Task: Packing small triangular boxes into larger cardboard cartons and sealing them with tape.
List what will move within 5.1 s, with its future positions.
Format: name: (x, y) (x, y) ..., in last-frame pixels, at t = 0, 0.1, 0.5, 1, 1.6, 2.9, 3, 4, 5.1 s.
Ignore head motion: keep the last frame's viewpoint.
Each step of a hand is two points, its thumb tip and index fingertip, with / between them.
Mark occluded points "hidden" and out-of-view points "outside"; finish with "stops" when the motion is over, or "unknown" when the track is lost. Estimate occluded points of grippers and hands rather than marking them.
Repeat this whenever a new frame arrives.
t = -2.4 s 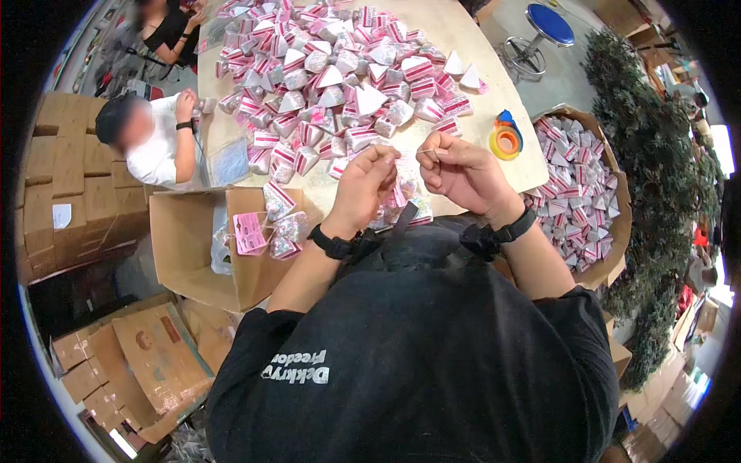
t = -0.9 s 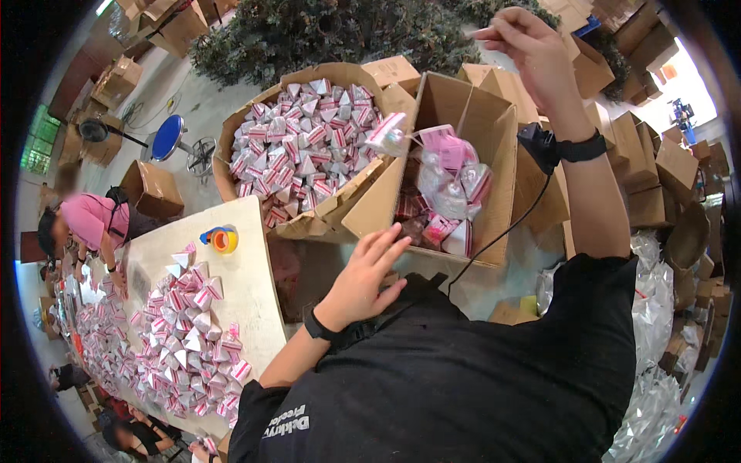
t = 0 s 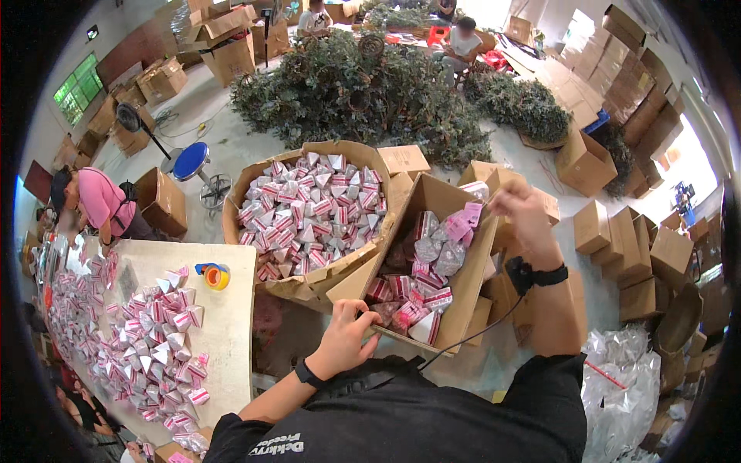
brown cardboard carton: (428, 264) (429, 263) (430, 262) (426, 262) (425, 265) (379, 270) (378, 271) (378, 257) (383, 279)
strung bunch of triangular boxes with pink tag: (445, 240) (442, 240) (392, 258) stops
left hand: (375, 336)/(378, 322) (376, 334)/(378, 320) (377, 331)/(377, 316) (376, 334)/(376, 319) (376, 332)/(381, 322) (385, 311)/(339, 274) (384, 313)/(341, 276) (346, 332)/(346, 330) (329, 303)/(327, 302)
right hand: (500, 193)/(497, 198) (475, 215)/(476, 219) (434, 281)/(434, 280) (472, 197)/(480, 210) (470, 197)/(473, 193) (455, 268)/(460, 261) (453, 277)/(457, 270) (483, 235)/(444, 251) (429, 285)/(456, 267)

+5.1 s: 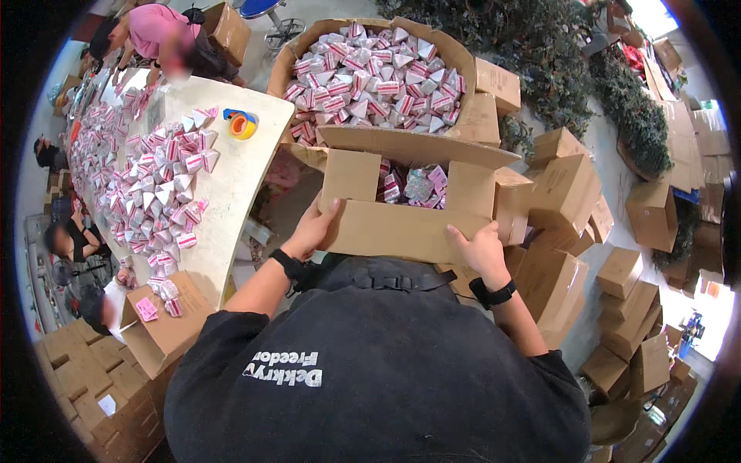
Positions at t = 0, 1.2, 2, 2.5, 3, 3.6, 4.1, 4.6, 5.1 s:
brown cardboard carton: (408, 199) (413, 183) (406, 179) (405, 183) (400, 191) (403, 189) (409, 185) (400, 179) (397, 173)
left hand: (338, 198)/(340, 192) (407, 131)/(382, 70) (404, 214)/(386, 148) (377, 177)/(355, 132) (341, 172)/(304, 149) (356, 169)/(321, 154) (359, 160)/(324, 146) (354, 143)/(333, 128) (381, 158)/(367, 128)
right hand: (450, 230)/(487, 226) (458, 206)/(485, 206) (441, 204)/(481, 175) (440, 205)/(482, 175) (463, 155)/(493, 144) (475, 187)/(478, 143) (474, 181)/(477, 149) (461, 176)/(457, 175) (409, 146)/(436, 149)

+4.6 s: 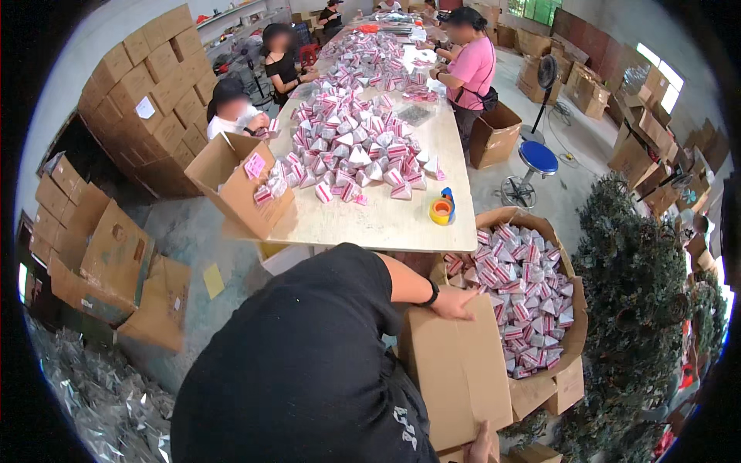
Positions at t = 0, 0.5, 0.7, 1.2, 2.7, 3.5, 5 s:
brown cardboard carton: (459, 370) (462, 366) (463, 376) (457, 410) (457, 379) (454, 362) (457, 378)
blue and orange tape dispenser: (443, 207) (443, 207) (443, 207) (443, 207) (488, 385) (497, 383) (472, 393)
left hand: (474, 322)/(477, 297) (471, 348)/(487, 323) (466, 358)/(486, 330) (464, 276)/(465, 262) (459, 396)/(463, 393) (466, 388)/(489, 381) (446, 377)/(468, 338)
right hand: (485, 413)/(480, 409) (492, 364)/(495, 383) (487, 380)/(493, 405) (491, 439)/(504, 459) (486, 423)/(510, 423) (496, 387)/(502, 389) (471, 408)/(503, 383)

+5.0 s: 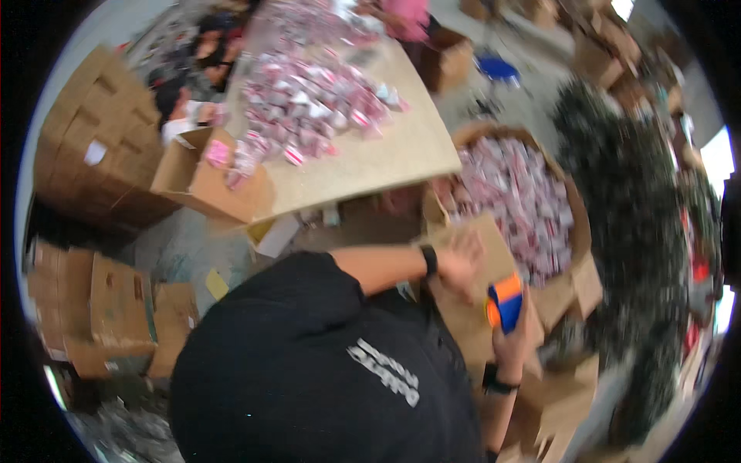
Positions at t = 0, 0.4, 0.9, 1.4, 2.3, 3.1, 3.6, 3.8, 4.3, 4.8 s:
brown cardboard carton: (480, 295) (472, 297) (472, 297) (472, 297) (474, 297) (469, 300) (467, 303) (464, 303) (467, 283) (488, 291)
blue and orange tape dispenser: (504, 304) (498, 300) (489, 298) (484, 285) (477, 268) (520, 398) (509, 387) (516, 378) (506, 370) (541, 352)
left hand: (470, 297)/(479, 252) (497, 265)/(487, 278) (483, 277)/(484, 286) (436, 196)/(432, 196) (473, 242)/(443, 240) (461, 230)/(440, 220) (463, 238)/(436, 241) (452, 242)/(425, 246) (427, 254)/(404, 270) (452, 301)/(437, 315)
right hand: (505, 321)/(529, 288) (494, 319)/(519, 284) (482, 312)/(507, 276) (486, 303)/(494, 267) (478, 285)/(487, 258) (516, 422)/(527, 390) (506, 402)/(515, 375) (516, 384)/(520, 358) (510, 366)/(523, 356) (540, 359)/(565, 361)

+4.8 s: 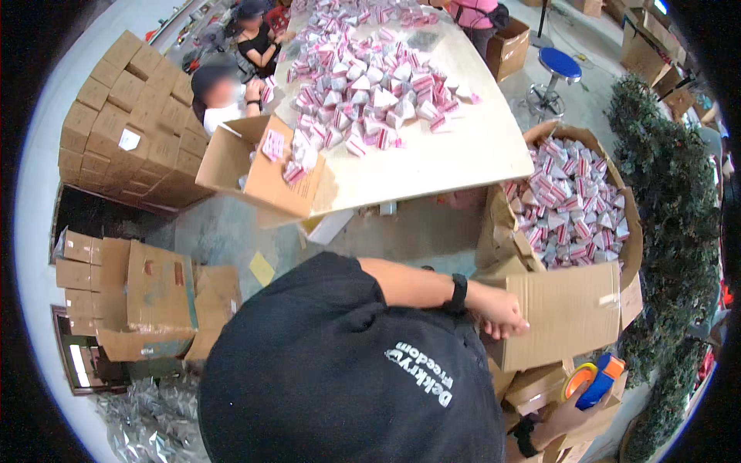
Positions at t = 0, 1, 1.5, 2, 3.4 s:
brown cardboard carton: (556, 315) (559, 313) (559, 313) (559, 308) (505, 235)
blue and orange tape dispenser: (593, 382) (486, 402) (497, 398) (485, 375) (475, 388)
left hand: (525, 325)/(507, 335) (515, 256)/(511, 264) (502, 266)/(497, 271) (527, 275)/(528, 273) (515, 164)/(498, 155)
right hand: (588, 385)/(608, 389) (462, 425)/(497, 403) (481, 420)/(505, 397) (486, 376)/(493, 364) (471, 388)/(484, 385)

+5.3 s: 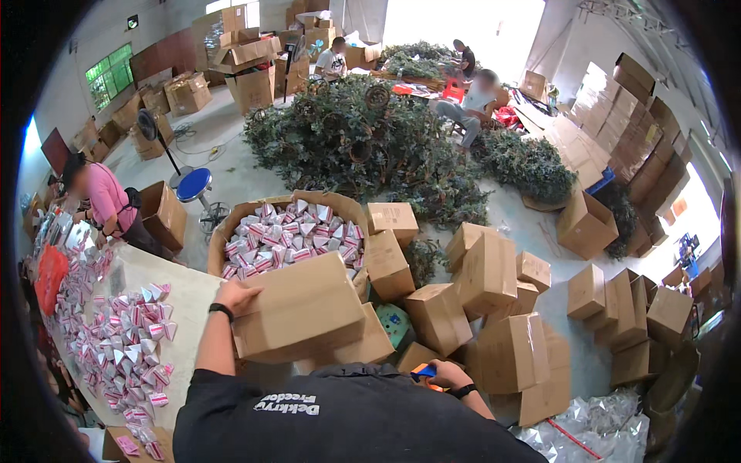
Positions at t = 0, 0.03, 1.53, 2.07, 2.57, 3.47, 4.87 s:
brown cardboard carton: (296, 308) (293, 309) (288, 335) (288, 335) (288, 335) (288, 335) (298, 326)
blue and orange tape dispenser: (426, 376) (424, 375) (312, 390) (279, 402) (348, 422) (358, 416) (310, 407)
left hand: (257, 291)/(236, 284) (248, 295)/(231, 292) (269, 377)/(269, 361) (262, 373)/(271, 379) (228, 342)/(234, 348) (240, 342)/(246, 346) (256, 318)/(246, 305)
right hand: (427, 381)/(430, 366) (426, 380)/(428, 366) (331, 406)/(322, 377) (297, 424)/(278, 397) (368, 439)/(346, 419) (380, 438)/(356, 410) (310, 403)/(309, 392)

